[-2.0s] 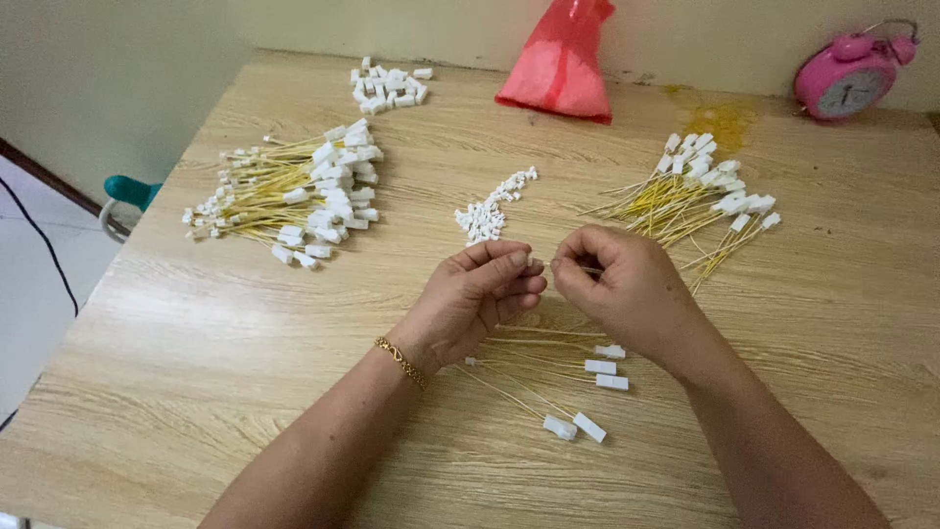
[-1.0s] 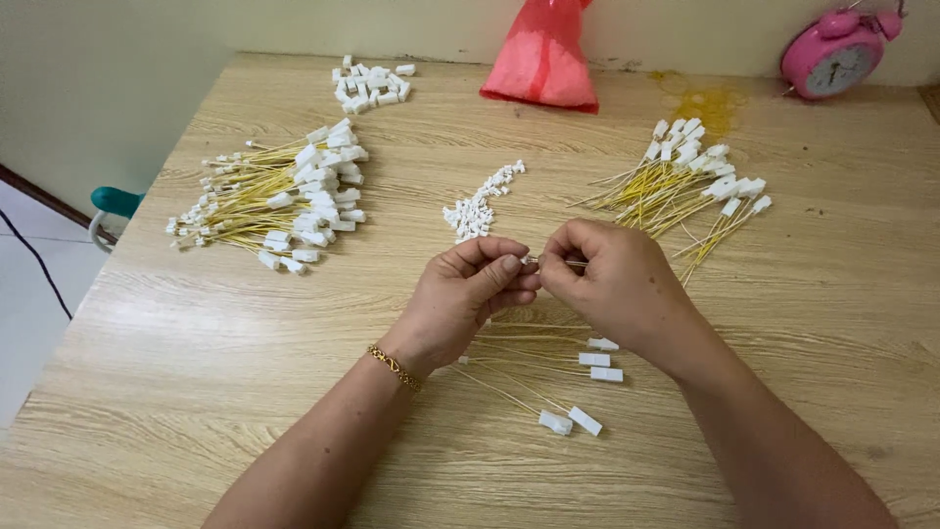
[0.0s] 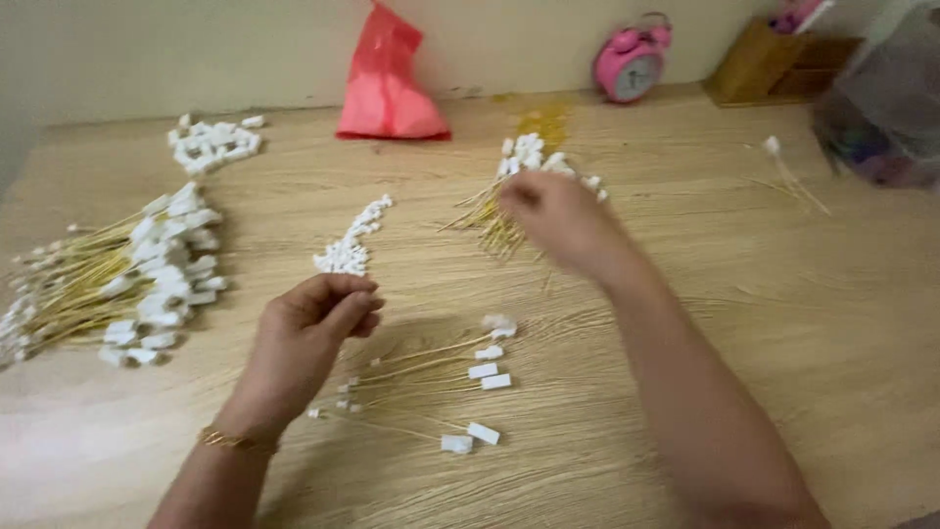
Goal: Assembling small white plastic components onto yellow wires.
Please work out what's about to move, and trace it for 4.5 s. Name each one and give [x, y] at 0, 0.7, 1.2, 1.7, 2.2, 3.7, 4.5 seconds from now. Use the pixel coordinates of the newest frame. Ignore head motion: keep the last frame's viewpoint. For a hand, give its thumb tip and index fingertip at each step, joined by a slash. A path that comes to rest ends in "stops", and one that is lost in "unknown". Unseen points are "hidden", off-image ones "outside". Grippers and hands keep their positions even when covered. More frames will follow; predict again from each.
yellow wire with white plug: [438, 317] [434, 351] stops
yellow wire with white plug: [576, 225] [595, 209] [461, 299] [386, 306] [407, 296] [414, 309] [423, 296]
small white connector: [396, 324] [381, 360] stops
left hand: [364, 296]/[372, 290] [403, 315]/[398, 283] [456, 310]/[459, 293] [380, 315]/[383, 309] [369, 312]/[377, 304] [368, 306]/[377, 305] [299, 259]/[297, 257]
right hand: [501, 207]/[505, 206] [622, 202]/[619, 197] [487, 297]/[477, 261] [400, 309]/[397, 292] [396, 301]/[398, 300] [396, 311]/[399, 309] [401, 295]/[407, 298]

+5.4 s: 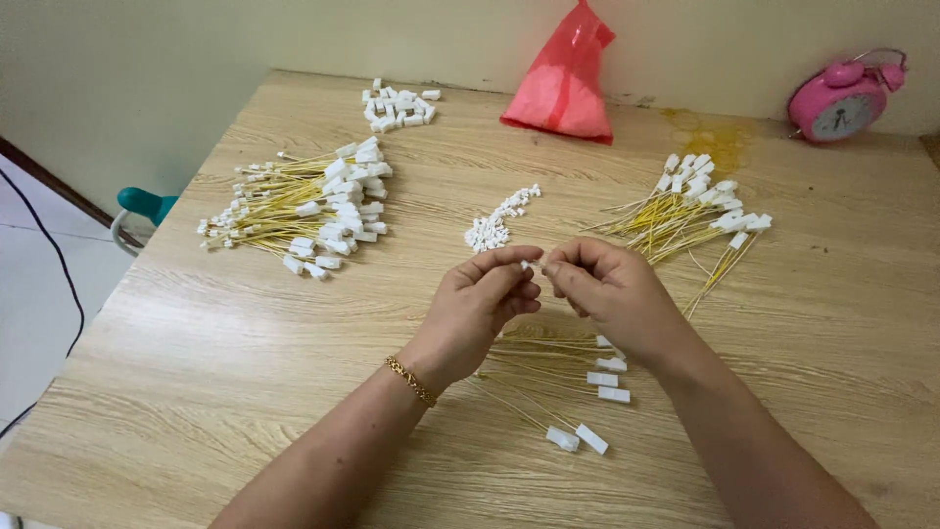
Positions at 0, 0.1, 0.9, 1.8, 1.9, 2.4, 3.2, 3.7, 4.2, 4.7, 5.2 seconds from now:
yellow wire with white plug: [587, 272] [589, 275] [588, 285] [581, 286] [580, 282] [568, 286] [559, 340] stops
yellow wire with white plug: hidden hidden hidden hidden hidden hidden [706, 252] [654, 262] [635, 252] [607, 264] [602, 269]
small white connector: [524, 264] [518, 261] [534, 276] [538, 282] [537, 279] hidden hidden hidden hidden hidden hidden
left hand: [517, 268]/[536, 253] [510, 265]/[522, 255] [521, 276]/[533, 268] [526, 281]/[537, 274] [523, 277]/[536, 270] [516, 285]/[523, 279] [515, 317]/[519, 299] [644, 294]/[641, 242] [597, 270]/[589, 276] [560, 275]/[558, 276] [553, 278]/[553, 269]
right hand: [553, 269]/[547, 276] [559, 272]/[556, 280] [556, 284]/[557, 285] [546, 285]/[545, 286] [547, 283]/[545, 285] [541, 286]/[540, 286] [741, 251]/[735, 233] [673, 265]/[675, 247] [686, 270]/[685, 241] [601, 271]/[601, 249] [572, 271]/[573, 268]

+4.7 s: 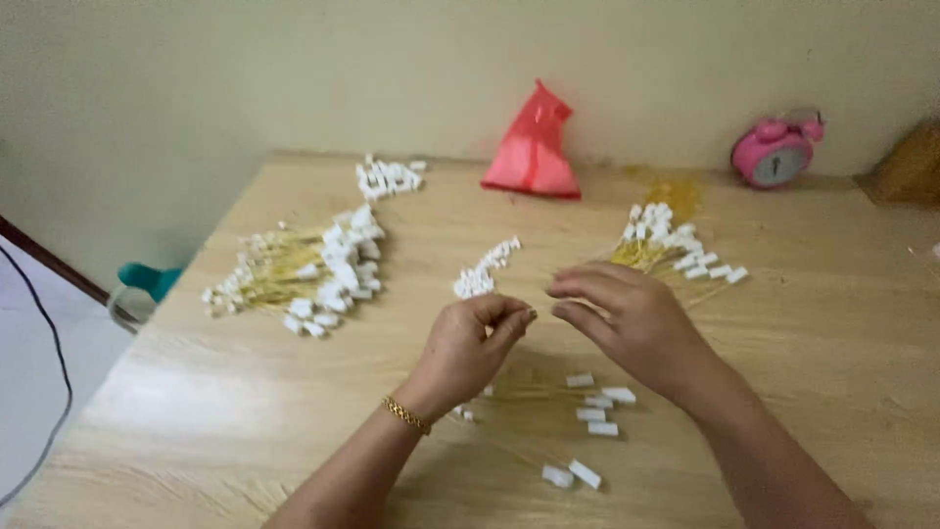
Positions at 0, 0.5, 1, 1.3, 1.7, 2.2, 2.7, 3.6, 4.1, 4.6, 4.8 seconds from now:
yellow wire with white plug: [567, 306] [563, 311] [565, 316] [564, 316] [569, 314] [565, 321] [571, 308] [564, 323] [561, 329] stops
left hand: [527, 318]/[526, 319] [521, 321]/[521, 313] [519, 319]/[520, 316] [518, 318]/[520, 320] [509, 316]/[521, 309] [513, 313]/[519, 319] [433, 281]/[428, 275] [493, 328]/[497, 315] [500, 334]/[506, 320] stops
right hand: [560, 313]/[559, 294] [536, 314]/[538, 311] [538, 316]/[537, 319] [535, 320]/[533, 318] [540, 314]/[539, 319] [536, 322]/[534, 324] [544, 310]/[545, 316] [534, 323]/[534, 331] [529, 327]/[530, 331] stops

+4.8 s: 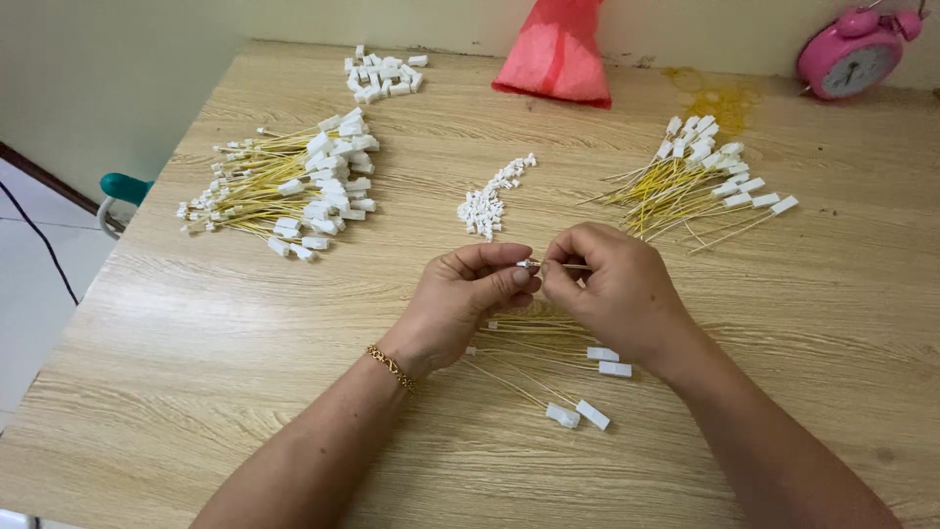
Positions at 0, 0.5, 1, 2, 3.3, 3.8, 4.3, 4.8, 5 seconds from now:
yellow wire with white plug: [577, 267] [573, 271] [572, 269] [555, 317] [544, 323] stops
yellow wire with white plug: [745, 228] [745, 228] [745, 228] [721, 218] [573, 271] [561, 260] [570, 262] [573, 270] [584, 257]
small white connector: [524, 263] [532, 268] [525, 263] [499, 324] hidden [494, 322] stops
left hand: [518, 275]/[524, 258] [517, 272]/[529, 262] [512, 267]/[523, 255] [492, 311]/[492, 307] [524, 273]/[524, 283] [519, 266]/[526, 267] [511, 260]/[519, 256] [515, 263]/[518, 265] [454, 228]/[457, 214]
right hand: [543, 272]/[553, 269] [540, 275]/[548, 271] [538, 265]/[536, 267] [779, 218]/[772, 197] [596, 248]/[595, 224] [540, 261]/[538, 261] [543, 260]/[542, 264] [539, 267]/[540, 266] [549, 257]/[548, 262]

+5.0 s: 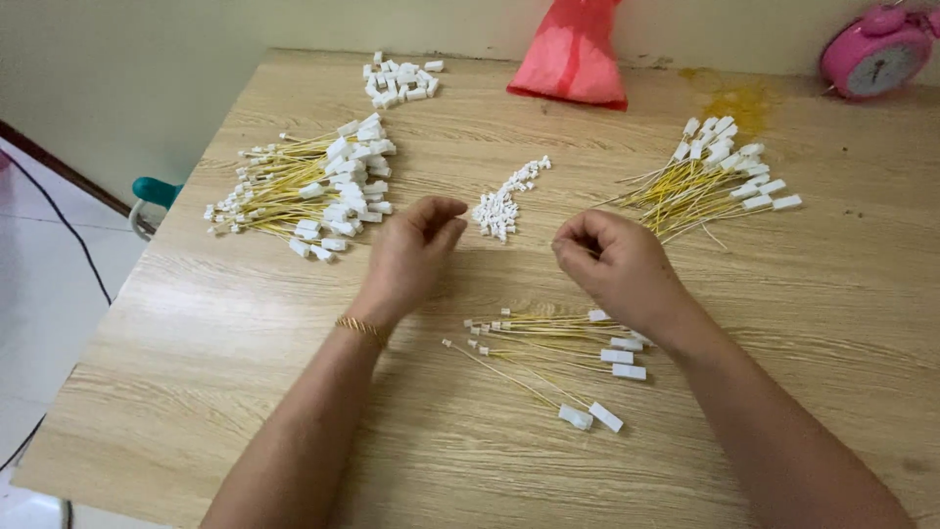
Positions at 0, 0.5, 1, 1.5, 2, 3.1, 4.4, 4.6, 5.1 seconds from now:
yellow wire with white plug: [590, 248] [591, 245] [593, 248] [582, 260] [576, 261] [549, 271] [550, 327] stops
yellow wire with white plug: hidden hidden hidden hidden hidden hidden [682, 242] [635, 263] [589, 251]
small white connector: hidden hidden hidden [526, 254] [527, 256] hidden hidden hidden [498, 323]
left hand: [465, 221]/[468, 208] [513, 237]/[506, 223] [515, 228]/[502, 226] [514, 258]/[527, 244] [514, 260]/[523, 248] [509, 268]/[517, 259] [616, 251]/[614, 188] [617, 273]/[628, 247] [514, 270]/[516, 273]
right hand: [557, 250]/[557, 255] [560, 244]/[560, 250] [563, 246]/[560, 254] [550, 259]/[551, 259] [546, 263]/[551, 261] [534, 260]/[537, 258] [718, 237]/[727, 216] [655, 273]/[664, 267] [637, 285]/[641, 230]

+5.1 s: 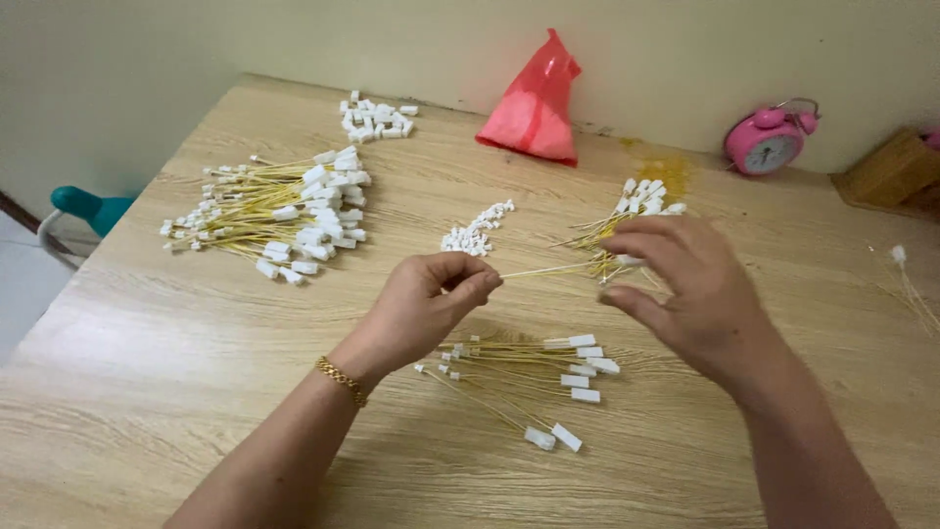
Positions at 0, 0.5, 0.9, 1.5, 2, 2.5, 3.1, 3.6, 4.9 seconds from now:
yellow wire with white plug: [558, 269] [540, 283] [544, 282] [545, 292] [568, 267] [574, 269] [555, 286] [557, 284] [547, 290]
left hand: [493, 284]/[493, 287] [495, 289]/[502, 281] [493, 287]/[496, 280] [495, 288]/[499, 290] [478, 229]/[479, 219] [495, 241]/[489, 238] [490, 287]/[497, 276] [498, 292]/[506, 281] [494, 287]/[505, 281]
right hand: [602, 296]/[605, 249] [515, 286]/[513, 283] [525, 281]/[519, 281] [518, 293]/[512, 290] [538, 262]/[536, 269] [544, 264]/[541, 273] [524, 285]/[525, 289] [527, 281]/[528, 286] [521, 288]/[524, 292]

